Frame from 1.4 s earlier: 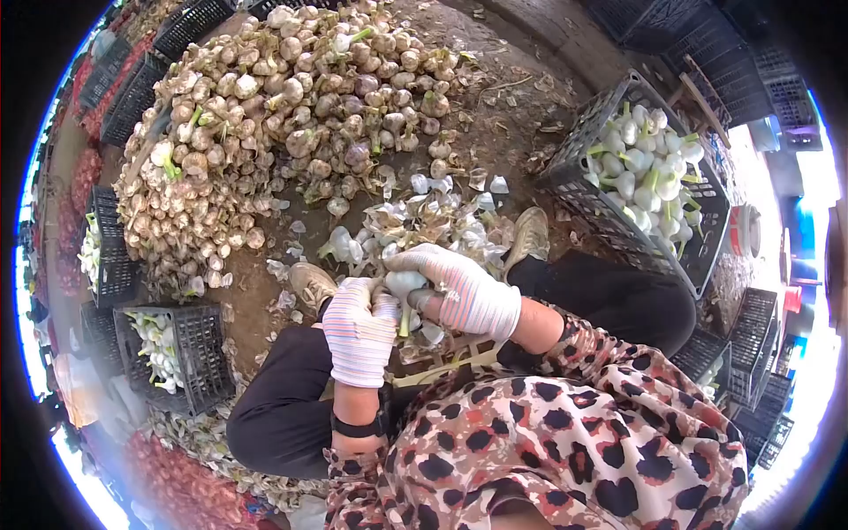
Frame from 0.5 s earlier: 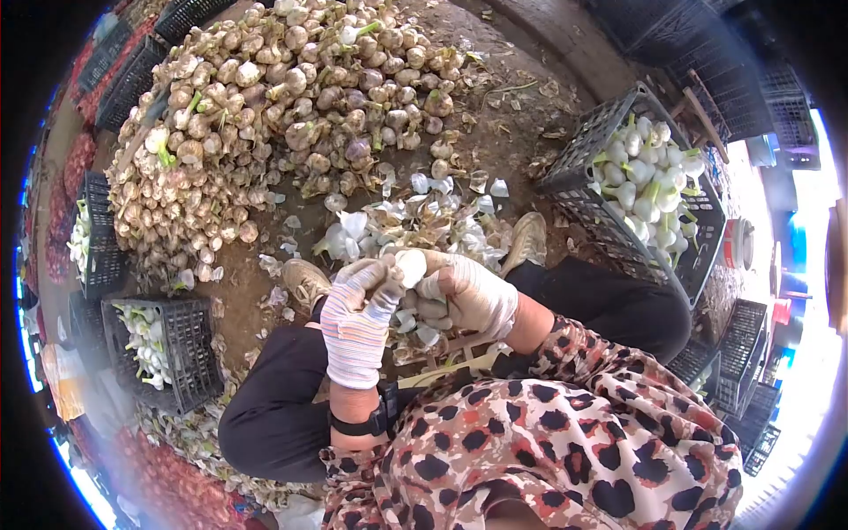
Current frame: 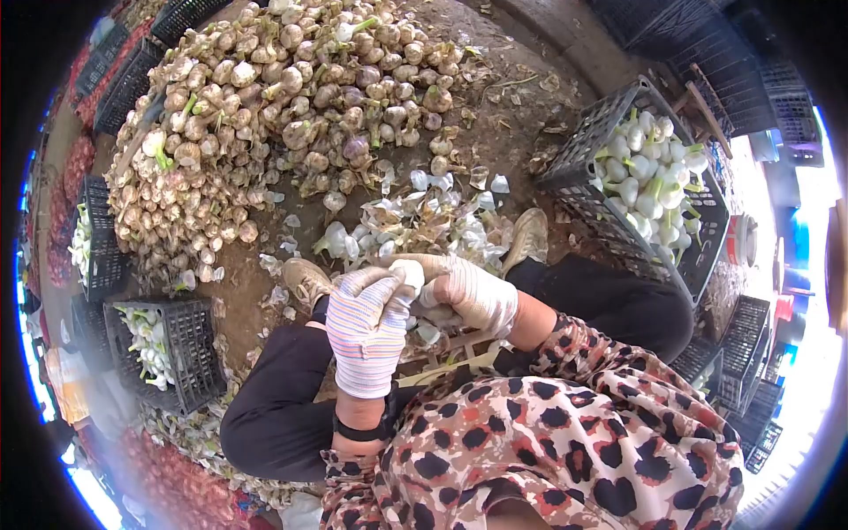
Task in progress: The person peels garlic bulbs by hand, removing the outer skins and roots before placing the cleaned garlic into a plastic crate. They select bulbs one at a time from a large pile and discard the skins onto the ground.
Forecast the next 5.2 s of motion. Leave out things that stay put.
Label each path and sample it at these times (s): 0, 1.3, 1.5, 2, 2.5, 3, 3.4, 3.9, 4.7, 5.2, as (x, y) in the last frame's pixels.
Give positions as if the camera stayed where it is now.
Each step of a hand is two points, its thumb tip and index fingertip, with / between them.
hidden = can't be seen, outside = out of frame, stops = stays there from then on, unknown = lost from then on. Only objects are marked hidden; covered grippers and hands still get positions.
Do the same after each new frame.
garlic bulb: (405, 277) (141, 328) hidden hidden hidden hidden hidden hidden hidden hidden
garlic bulb: (439, 164) hidden hidden (377, 276) (389, 284) (407, 280) (391, 287) (392, 281) (388, 279) (392, 267)
left hand: (412, 291)/(394, 277) (136, 365)/(145, 316) (160, 327)/(171, 308) (388, 282)/(368, 248) (404, 302)/(375, 249) (390, 301)/(378, 261) (403, 316)/(376, 275) (405, 298)/(374, 259) (360, 282)/(368, 283) (288, 271)/(309, 276)
right hand: (428, 300)/(384, 275) (440, 180)/(440, 158) (430, 167)/(436, 155) (404, 275)/(390, 229) (403, 289)/(382, 273) (410, 289)/(392, 287) (410, 287)/(394, 265) (417, 284)/(388, 258) (409, 289)/(385, 256) (418, 279)/(382, 278)

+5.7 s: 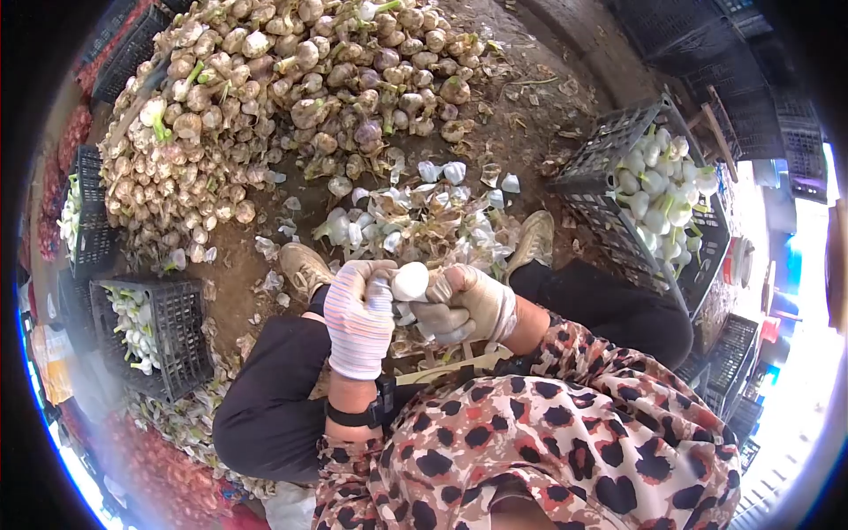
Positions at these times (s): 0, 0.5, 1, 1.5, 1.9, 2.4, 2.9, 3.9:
garlic bulb: (409, 281) (342, 282) hidden hidden hidden hidden hidden hidden
garlic bulb: (453, 131) (453, 131) (434, 143) (397, 260) (398, 295) (387, 283) (408, 312) (399, 281)
left hand: (380, 269)/(377, 264) (329, 259)/(343, 248) (227, 254)/(228, 239) (420, 282)/(376, 224) (431, 320)/(376, 260) (385, 286)/(362, 254) (422, 349)/(391, 260) (356, 281)/(366, 278)
right hand: (446, 283)/(414, 299) (394, 231)/(381, 202) (438, 145)/(444, 139) (411, 264)/(390, 253) (428, 301)/(404, 295) (424, 282)/(407, 259) (425, 258)/(426, 228) (425, 294)/(400, 259)

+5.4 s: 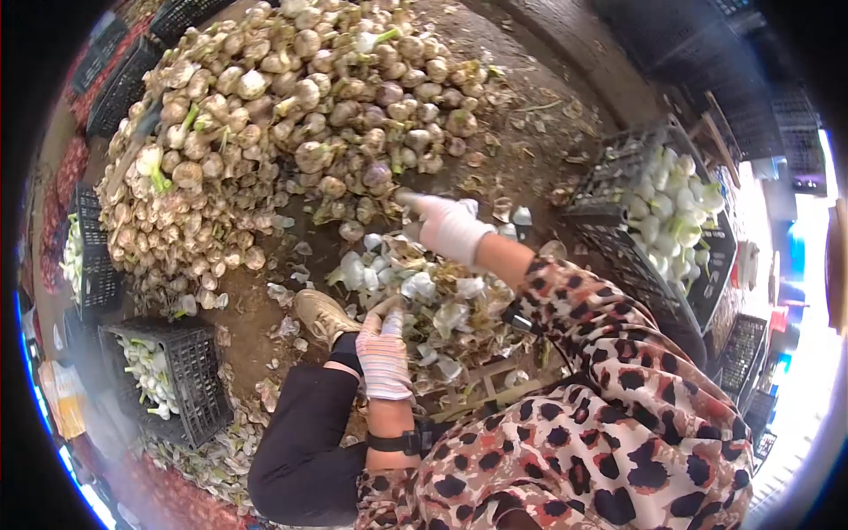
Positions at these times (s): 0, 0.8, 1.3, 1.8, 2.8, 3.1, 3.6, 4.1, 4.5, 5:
purplish garlic bulb: (378, 175) (375, 298) (439, 344) (452, 360) (464, 369) (476, 381) (483, 352) (486, 351) (478, 354) (479, 364)
left hand: (393, 322)/(392, 296) (365, 305)/(361, 278) (452, 350)/(428, 316) (490, 376)/(449, 336) (493, 424)/(458, 338) (510, 424)/(464, 344) (467, 371)/(463, 358) (481, 370)/(471, 356) (454, 363)/(456, 359) (353, 336)/(363, 331)
right hand: (419, 235)/(403, 203) (394, 302)/(363, 290) (464, 360)/(436, 339) (493, 373)/(465, 367) (492, 339)/(482, 326) (508, 372)/(475, 320) (505, 379)/(484, 346) (510, 378)/(485, 345) (515, 385)/(481, 342) (510, 390)/(461, 360)

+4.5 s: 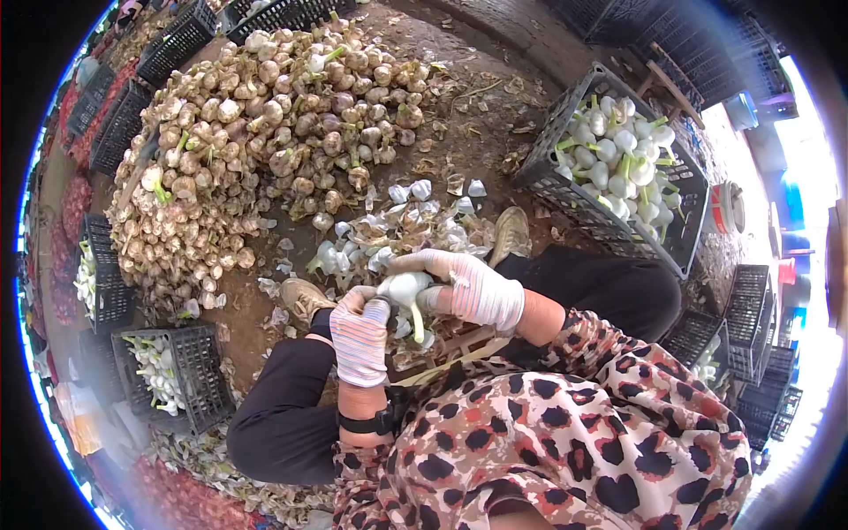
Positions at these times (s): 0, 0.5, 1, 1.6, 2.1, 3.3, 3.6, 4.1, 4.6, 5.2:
purplish garlic bulb: (403, 288) (394, 289) (403, 277) (608, 101) hidden hidden hidden hidden hidden hidden
garlic bulb: (358, 176) (358, 176) (358, 176) (358, 176) (355, 175) (378, 281) (383, 280) (389, 285) (402, 303) (394, 270)
left hand: (382, 297)/(386, 295) (311, 293)/(319, 288) (378, 279)/(385, 278) (362, 283)/(372, 286) (361, 264)/(362, 261) (387, 290)/(380, 267) (410, 295)/(370, 255) (367, 277)/(398, 264) (414, 313)/(392, 265) (389, 290)/(384, 274)
right hand: (427, 304)/(392, 268) (416, 303)/(378, 286) (424, 277)/(399, 266) (620, 128)/(593, 111) (364, 190)/(349, 180) (402, 280)/(387, 276) (415, 278)/(394, 272) (409, 277)/(396, 258) (422, 233)/(413, 236) (419, 281)/(386, 248)

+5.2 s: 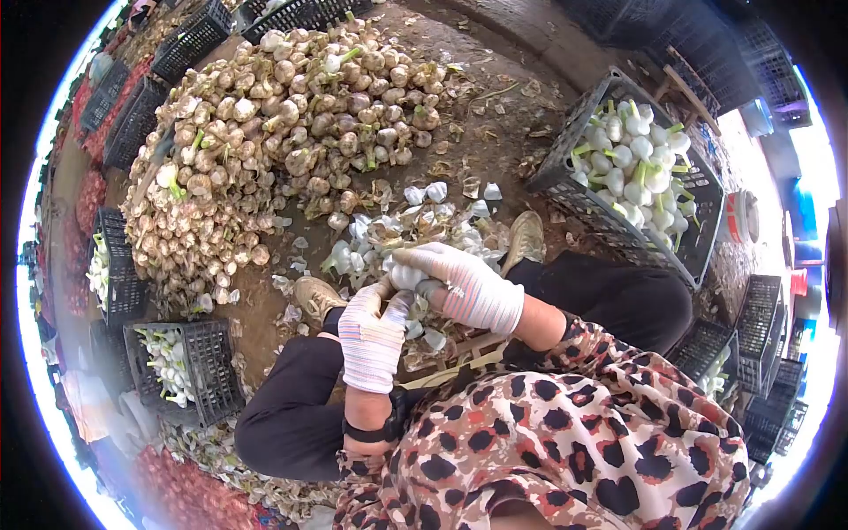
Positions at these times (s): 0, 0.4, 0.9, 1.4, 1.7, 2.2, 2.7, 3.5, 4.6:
garlic bulb: (348, 201) (348, 201) (348, 201) (348, 201) (345, 199) (351, 260) (393, 273) (397, 281) (414, 277)
left hand: (402, 294)/(397, 278) (377, 285)/(382, 282) (294, 282)/(304, 274) (357, 271)/(371, 270) (346, 276)/(352, 269) (356, 260)/(332, 241) (394, 289)/(367, 250) (377, 277)/(380, 259) (400, 292)/(396, 281)
right hand: (431, 286)/(399, 253) (420, 291)/(396, 253) (416, 304)/(385, 287) (490, 155)/(490, 133) (353, 208)/(341, 207) (339, 245)/(334, 239) (387, 273)/(380, 266) (421, 279)/(408, 263) (429, 289)/(402, 255)

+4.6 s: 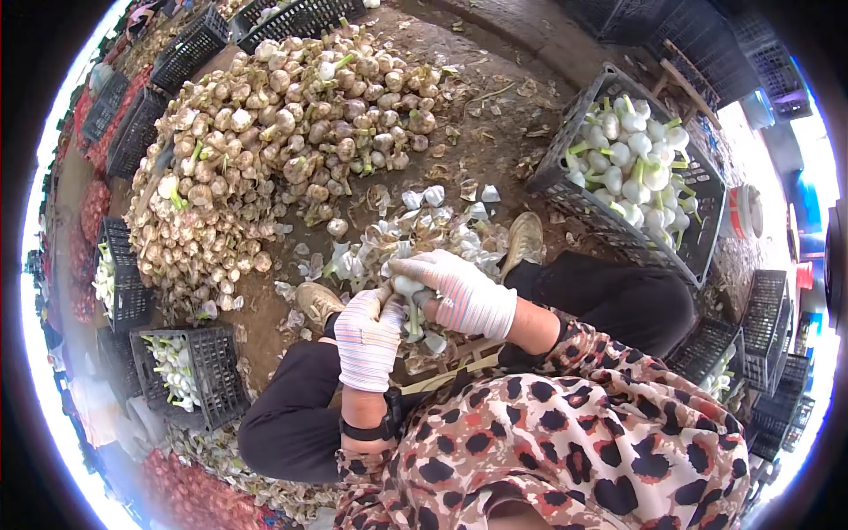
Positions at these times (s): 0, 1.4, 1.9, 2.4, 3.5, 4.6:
garlic bulb: (408, 282) (510, 201) hidden hidden hidden hidden
garlic bulb: (338, 227) (338, 227) (338, 227) (342, 269) (368, 283) (392, 281)
left hand: (393, 298)/(389, 287) (343, 269)/(371, 279) (355, 275)/(358, 271) (344, 264)/(323, 251) (371, 287)/(350, 257) (373, 291)/(373, 280)
right hand: (420, 296)/(392, 263) (515, 222)/(480, 198) (354, 225)/(334, 214) (332, 259)/(327, 252) (388, 279)/(378, 277) (398, 287)/(365, 259)

